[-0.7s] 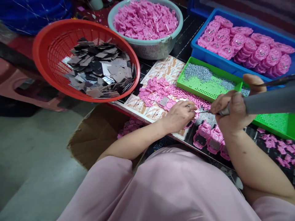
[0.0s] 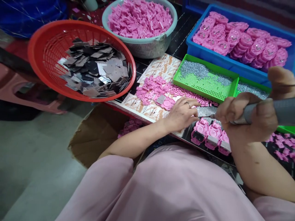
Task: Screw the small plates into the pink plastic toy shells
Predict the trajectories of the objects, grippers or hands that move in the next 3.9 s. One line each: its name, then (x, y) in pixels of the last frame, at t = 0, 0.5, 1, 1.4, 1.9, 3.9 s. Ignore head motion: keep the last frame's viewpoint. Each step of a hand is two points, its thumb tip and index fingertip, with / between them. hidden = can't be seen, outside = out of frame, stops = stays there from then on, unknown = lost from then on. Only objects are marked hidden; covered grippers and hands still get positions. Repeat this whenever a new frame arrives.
grey electric screwdriver: (270, 108) (282, 119) (271, 115) (268, 115) hidden (290, 90)
pink toy shell with dark plate: (200, 131) (200, 132) (199, 133) (200, 132) (199, 124) hidden
left hand: (200, 118)/(195, 117) (205, 128)/(206, 118) (201, 141)/(206, 126) (201, 141)/(206, 127) (200, 133)/(203, 120) (208, 133)/(210, 117)

